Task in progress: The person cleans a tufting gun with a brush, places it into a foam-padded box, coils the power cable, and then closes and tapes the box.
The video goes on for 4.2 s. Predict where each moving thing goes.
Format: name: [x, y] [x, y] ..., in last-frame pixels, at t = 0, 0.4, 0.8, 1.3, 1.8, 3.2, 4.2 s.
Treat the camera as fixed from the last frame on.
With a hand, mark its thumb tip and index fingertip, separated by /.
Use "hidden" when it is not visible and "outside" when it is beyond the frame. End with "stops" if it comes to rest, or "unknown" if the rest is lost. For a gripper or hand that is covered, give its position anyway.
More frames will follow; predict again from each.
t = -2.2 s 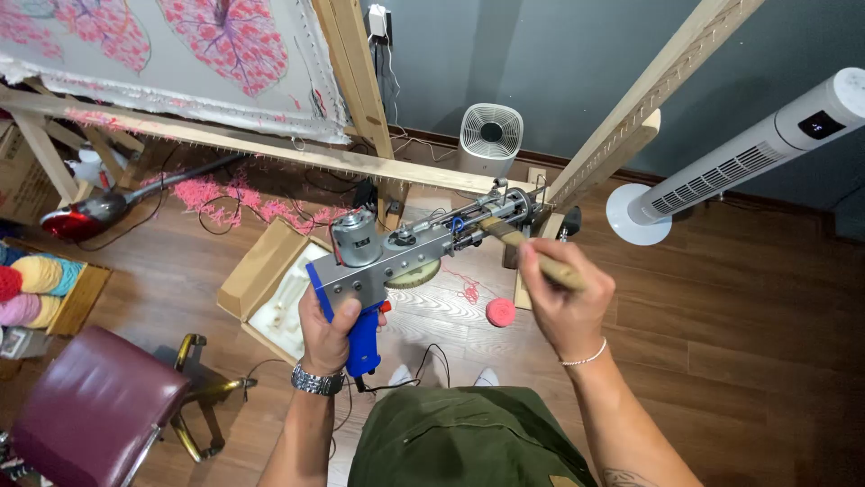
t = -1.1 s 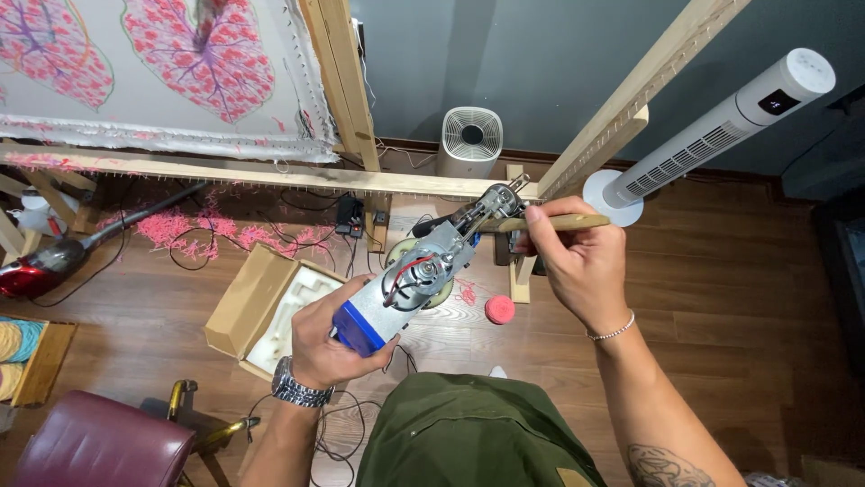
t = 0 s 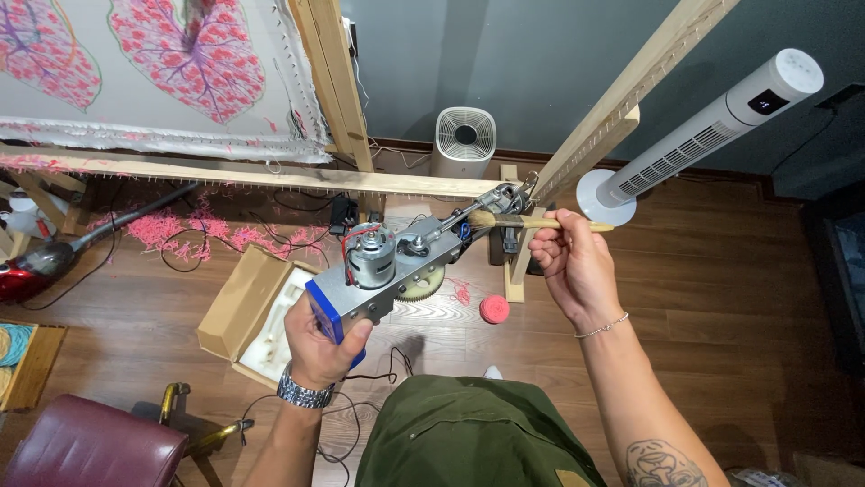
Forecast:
blue and silver tufting gun: [387, 271] [397, 276] [422, 278] [420, 279] [435, 292] [438, 310] [418, 274]
wooden-handled brush: [538, 222] [560, 219] [552, 203] [557, 218] [545, 198] [483, 218] [536, 221]
left hand: [367, 325]/[350, 282] [382, 328]/[361, 285] [402, 336]/[375, 276] [395, 340]/[366, 280] [390, 373]/[403, 299] [384, 363]/[423, 321] [395, 320]/[375, 270]
right hand: [565, 211]/[548, 217] [567, 203]/[559, 215] [531, 190]/[536, 207] [537, 208]/[537, 217] [545, 180]/[544, 197] [478, 221]/[485, 214] [530, 215]/[530, 218]

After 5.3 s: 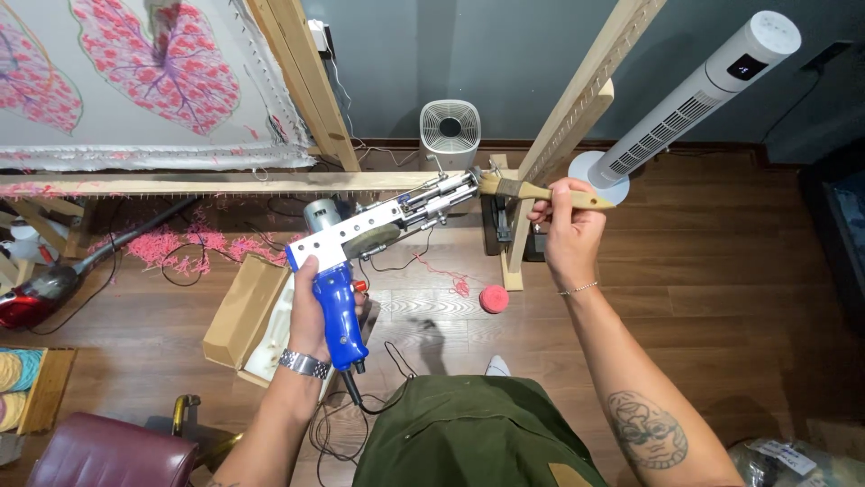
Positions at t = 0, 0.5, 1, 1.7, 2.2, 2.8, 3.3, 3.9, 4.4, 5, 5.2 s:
blue and silver tufting gun: [362, 233] [361, 242] [361, 247] [364, 251] [364, 250] [361, 255] [368, 252] [415, 247] [460, 290] [490, 446] [496, 486]
wooden-handled brush: [543, 193] [538, 187] [516, 162] [535, 178] [528, 184] [544, 173] [542, 216] [526, 277] [588, 361] outside outside
left hand: [309, 257]/[346, 272] [306, 280]/[347, 295] [299, 283]/[345, 296] [308, 280]/[353, 286] [309, 277]/[351, 284] [305, 278]/[348, 279] [320, 271]/[355, 280] [374, 260]/[400, 276] [419, 294]/[434, 308] [455, 442]/[459, 440] [464, 481]/[465, 473]
right hand: [561, 184]/[553, 187] [561, 173]/[547, 177] [532, 146]/[521, 155] [530, 154]/[529, 170] [518, 168]/[523, 179] [533, 160]/[533, 175] [544, 201]/[541, 208] [520, 279]/[521, 266] [601, 366]/[590, 357] outside outside

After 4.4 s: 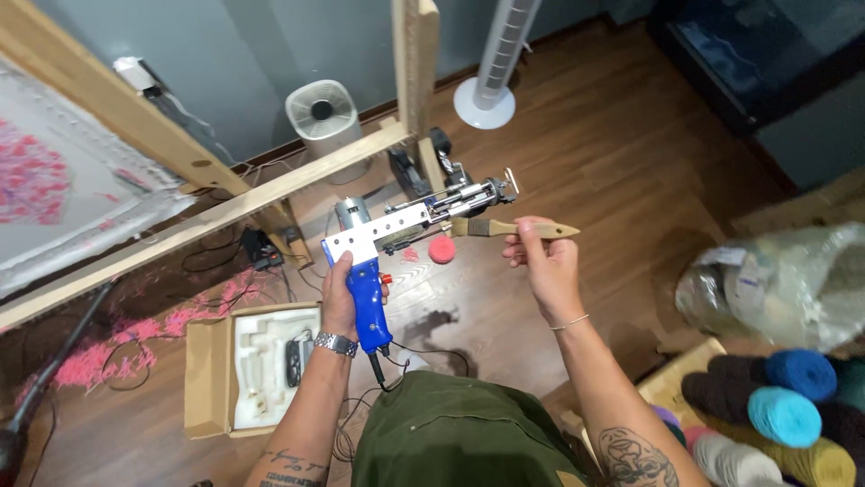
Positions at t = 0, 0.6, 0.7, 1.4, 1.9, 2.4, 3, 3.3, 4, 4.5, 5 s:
blue and silver tufting gun: [383, 231] [476, 347] [499, 377] [543, 434] [554, 417] [563, 402] [452, 462] outside outside [243, 414] [179, 428]
wooden-handled brush: [514, 229] [624, 429] outside outside outside hidden hidden hidden hidden hidden hidden
left hand: [345, 253]/[370, 260] [442, 359]/[449, 358] [467, 387]/[469, 382] [510, 424]/[515, 447] unknown
right hand: [524, 226]/[515, 224] [655, 436]/[637, 428] outside outside outside outside [542, 460]/[548, 442] outside/[481, 455] outside [278, 432]/[277, 426] [186, 453]/[203, 442]

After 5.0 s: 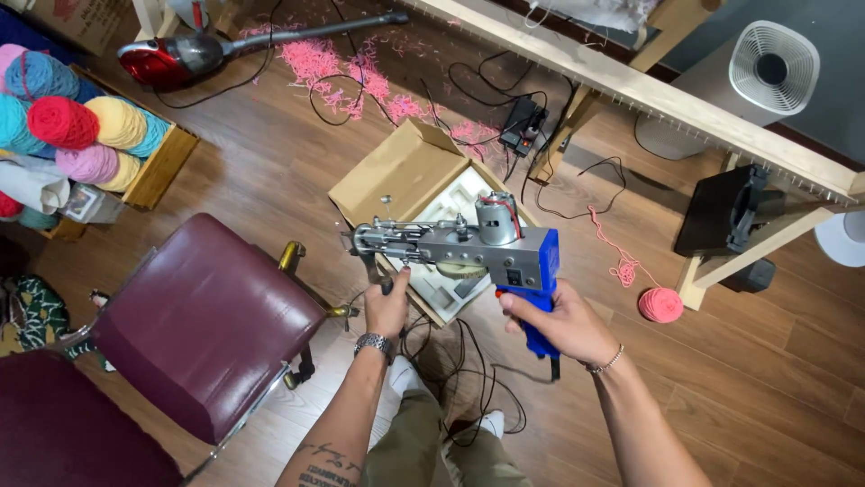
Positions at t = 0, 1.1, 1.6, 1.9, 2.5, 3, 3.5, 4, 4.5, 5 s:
blue and silver tufting gun: [476, 253] [425, 188] [490, 179] [499, 176] [497, 180] [499, 180] [500, 186] [574, 110] outside outside
left hand: [407, 269]/[406, 296] [352, 230]/[360, 253] [415, 221]/[418, 238] [420, 218]/[423, 237] [419, 225]/[426, 240] [419, 228]/[424, 244] [424, 237]/[431, 257] [459, 177]/[463, 195] [493, 78]/[488, 97] [493, 105]/[493, 123]
right hand: [508, 299]/[505, 298] [457, 193]/[440, 220] [535, 202]/[525, 214] [549, 198]/[541, 211] [553, 183]/[539, 212] [546, 205]/[546, 213] [554, 198]/[551, 219] [694, 106]/[636, 119] outside outside

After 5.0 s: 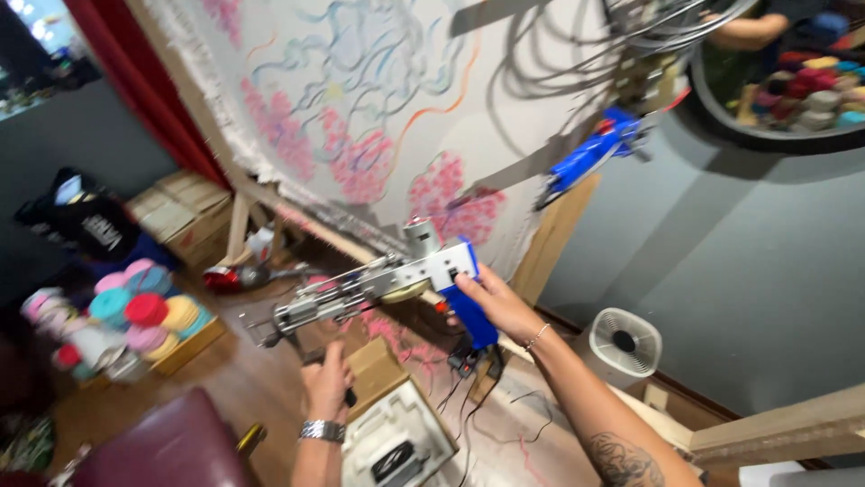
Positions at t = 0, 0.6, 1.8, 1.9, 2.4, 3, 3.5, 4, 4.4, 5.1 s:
blue and silver tufting gun: [406, 277] [364, 349] [411, 422] [412, 422] [408, 428] [404, 430] [403, 425] [57, 435] stops
foam-padded cardboard box: [389, 430] [389, 430] [389, 430] [389, 430] [389, 430] [389, 430] [389, 430] [389, 430] [395, 424] [324, 432]
left hand: [339, 343]/[338, 353] [301, 413]/[301, 432] [381, 482]/outside [381, 484]/outside outside outside outside outside [355, 482]/[351, 480] outside/[254, 476]
right hand: [457, 280]/[447, 274] [394, 368]/[387, 373] [442, 443]/[449, 423] [442, 441]/[450, 420] [437, 444]/[449, 424] [440, 455]/[444, 428] [446, 450]/[442, 429] [481, 454]/[486, 450] [462, 424]/[462, 418] [413, 423]/[414, 418]

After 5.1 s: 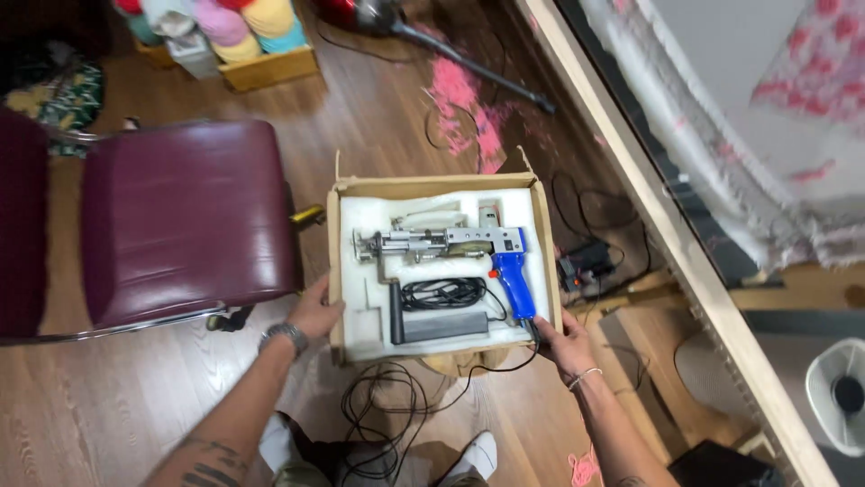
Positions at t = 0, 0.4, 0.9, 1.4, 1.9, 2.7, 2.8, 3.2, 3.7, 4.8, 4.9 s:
foam-padded cardboard box: [441, 268] [311, 173] [199, 103] [159, 121] [145, 114] [161, 103] stops
black power cable: [389, 413] [389, 413] [389, 413] [389, 413] [389, 413] [304, 389] [257, 384] [137, 321] [225, 310] [274, 262] [276, 261]
left hand: [343, 303]/[336, 266] [201, 200]/[213, 164] [99, 106]/[125, 82] [66, 111]/[84, 89] [132, 148]/[129, 145] [171, 245]/[183, 228] [179, 255]/[194, 229] [109, 163]/[134, 178] [110, 118]/[120, 139] [162, 138]/[175, 153] [168, 142]/[176, 160]
right hand: [539, 318]/[539, 312] [430, 264]/[435, 252] [309, 221]/[324, 208] [221, 242]/[258, 231] [177, 247]/[232, 241] [333, 381]/[341, 383] [317, 342]/[325, 342] [124, 85]/[144, 88] [234, 245]/[243, 250] [176, 203]/[207, 210] [228, 183]/[235, 193]

